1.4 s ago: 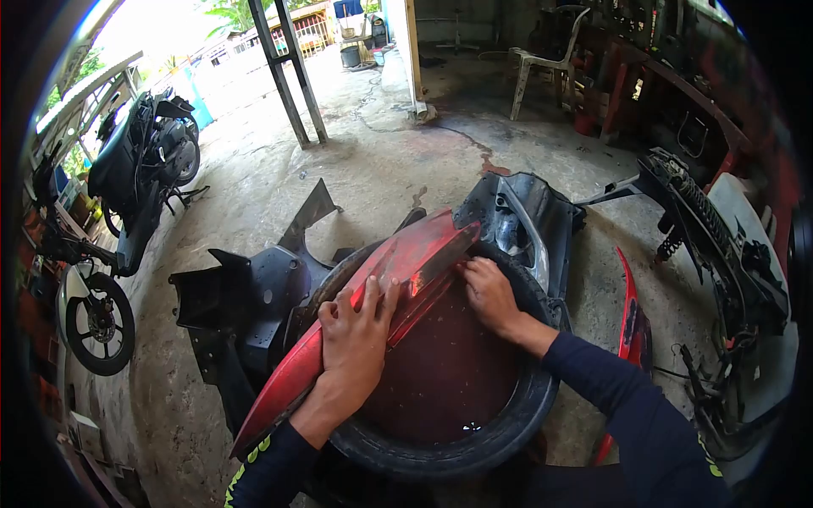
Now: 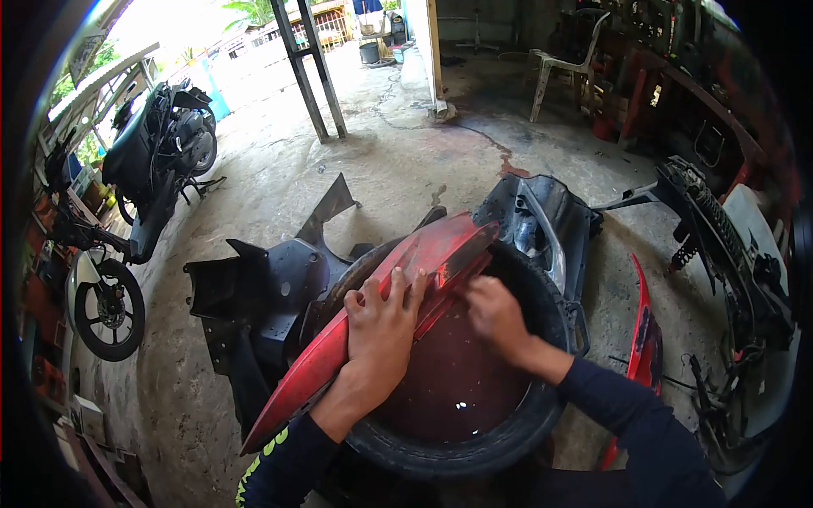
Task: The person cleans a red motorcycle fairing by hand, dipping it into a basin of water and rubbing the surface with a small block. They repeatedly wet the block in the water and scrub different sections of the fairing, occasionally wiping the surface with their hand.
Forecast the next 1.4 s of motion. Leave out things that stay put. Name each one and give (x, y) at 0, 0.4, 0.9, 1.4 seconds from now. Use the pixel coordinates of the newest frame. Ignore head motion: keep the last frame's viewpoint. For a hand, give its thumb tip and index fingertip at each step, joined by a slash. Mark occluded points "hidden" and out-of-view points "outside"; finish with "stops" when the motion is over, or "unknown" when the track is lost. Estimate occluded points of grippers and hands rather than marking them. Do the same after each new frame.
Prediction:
small sanding block: (464, 291) (470, 282) (477, 272) (483, 263)
right hand: (469, 307)/(462, 289) (457, 326)/(442, 308) (484, 329)/(483, 328) (488, 279)/(481, 261)

